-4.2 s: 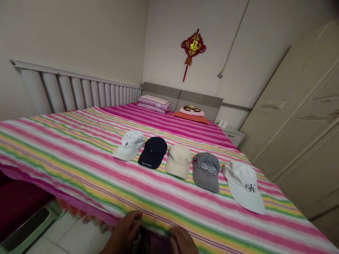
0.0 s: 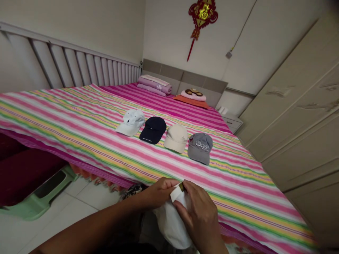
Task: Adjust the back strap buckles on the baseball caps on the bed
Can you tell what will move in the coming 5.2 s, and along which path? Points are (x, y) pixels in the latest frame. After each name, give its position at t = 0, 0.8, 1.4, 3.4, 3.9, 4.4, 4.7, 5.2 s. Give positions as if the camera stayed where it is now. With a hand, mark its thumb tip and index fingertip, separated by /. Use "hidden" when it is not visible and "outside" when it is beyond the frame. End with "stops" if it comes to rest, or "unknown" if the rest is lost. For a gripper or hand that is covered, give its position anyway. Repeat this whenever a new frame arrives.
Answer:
white CK baseball cap: (173, 220) (173, 226) (149, 204) (126, 143) (127, 146) stops
gray Always baseball cap: (200, 147) (200, 147) (200, 147) (200, 147) (202, 148) (203, 148) (196, 173) (168, 196)
left hand: (184, 193)/(183, 199) (177, 190)/(175, 192) (152, 157)/(154, 158) (125, 136)/(126, 136) (125, 138)/(124, 137) unknown
right hand: (177, 201)/(183, 182) (180, 189)/(181, 195) (178, 174)/(172, 173) (182, 151)/(184, 150) unknown

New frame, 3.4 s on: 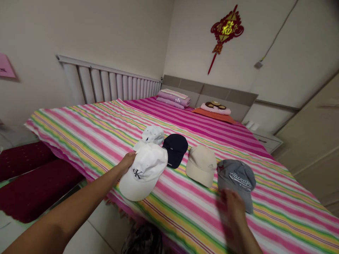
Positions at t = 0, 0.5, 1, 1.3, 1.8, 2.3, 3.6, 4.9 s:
gray Always baseball cap: (237, 181) (239, 182) (242, 183) (240, 231) outside outside outside outside

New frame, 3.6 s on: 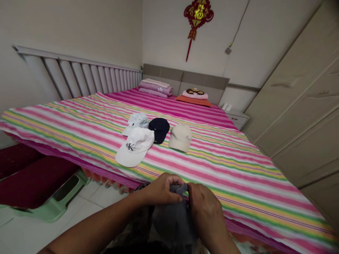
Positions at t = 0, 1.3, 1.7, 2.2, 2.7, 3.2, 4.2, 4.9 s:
gray Always baseball cap: (174, 219) (175, 216) (172, 216) (173, 212) (154, 210) (123, 187) (136, 146) (135, 149)
left hand: (182, 202)/(186, 192) (180, 195)/(184, 187) (179, 193)/(183, 185) (179, 188)/(179, 182) (150, 164)/(151, 166) (120, 149)/(122, 148) (134, 132)/(132, 133) unknown
right hand: (195, 192)/(188, 186) (191, 187)/(188, 188) (187, 188)/(183, 182) (181, 188)/(183, 186) (186, 172)/(183, 176) (149, 169)/(137, 167) (159, 136)/(157, 137) (151, 146)/(149, 147)

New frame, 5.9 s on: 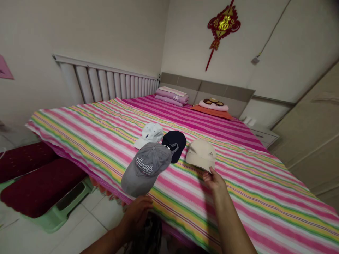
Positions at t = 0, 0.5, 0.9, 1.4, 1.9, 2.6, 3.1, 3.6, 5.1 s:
gray Always baseball cap: (146, 167) (146, 167) (146, 167) (146, 167) (146, 167) (146, 167) (146, 167) (146, 167) (159, 176)
beige baseball cap: (201, 155) (205, 206) outside outside outside outside outside (139, 204) (146, 167)
left hand: (148, 210)/(153, 207) (170, 178)/(183, 185) (196, 242)/(201, 222) outside outside outside (178, 218)/(172, 222) (133, 158)/(141, 154) (135, 188)/(121, 170)
right hand: (210, 164)/(208, 164) (220, 242)/(217, 233) outside/(215, 243) outside/(209, 251) outside outside (217, 252)/(209, 253) (176, 172)/(177, 171) (177, 150)/(176, 150)

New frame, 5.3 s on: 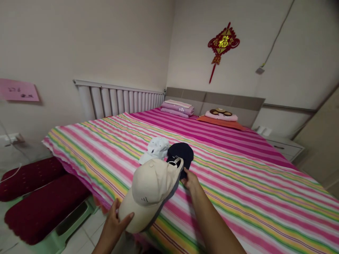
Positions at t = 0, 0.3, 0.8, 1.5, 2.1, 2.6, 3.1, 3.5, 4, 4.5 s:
beige baseball cap: (149, 190) (149, 192) (152, 199) stops
navy baseball cap: (181, 157) (195, 169) (230, 212) outside hidden hidden hidden hidden outside (134, 205)
left hand: (131, 210)/(117, 198) (134, 205)/(134, 203) (151, 233)/(158, 251) outside outside outside outside outside (134, 208)/(142, 203) (143, 158)/(148, 159)
right hand: (184, 166)/(182, 166) (204, 177)/(201, 175) (253, 235)/(248, 228) outside outside outside outside outside (182, 223)/(179, 216) (192, 174)/(193, 188)

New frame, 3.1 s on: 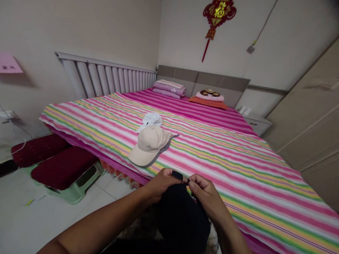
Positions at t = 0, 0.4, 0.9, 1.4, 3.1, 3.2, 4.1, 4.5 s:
gray Always baseball cap: (163, 149) (163, 149) (163, 149) (163, 149) (163, 149) (163, 149) (166, 139) (168, 133)
navy baseball cap: (182, 219) (162, 203) (132, 171) (138, 146) (148, 148) (148, 148) (149, 144) (152, 136)
pale blue polo baseball cap: (151, 121) (151, 121) (151, 121) (151, 121) (151, 122) (150, 121) (125, 127) (124, 128)
left hand: (185, 180)/(181, 183) (161, 159)/(164, 159) (139, 140)/(143, 140) (140, 121)/(144, 122) (140, 124)/(142, 124) (139, 123)/(140, 122) (129, 139)/(131, 135) (131, 138)/(133, 133)
right hand: (188, 181)/(189, 187) (202, 165)/(201, 173) (167, 148)/(166, 149) (176, 130)/(176, 138) (147, 164)/(150, 168) (148, 162)/(150, 168) (153, 147)/(153, 147) (156, 140)/(156, 139)

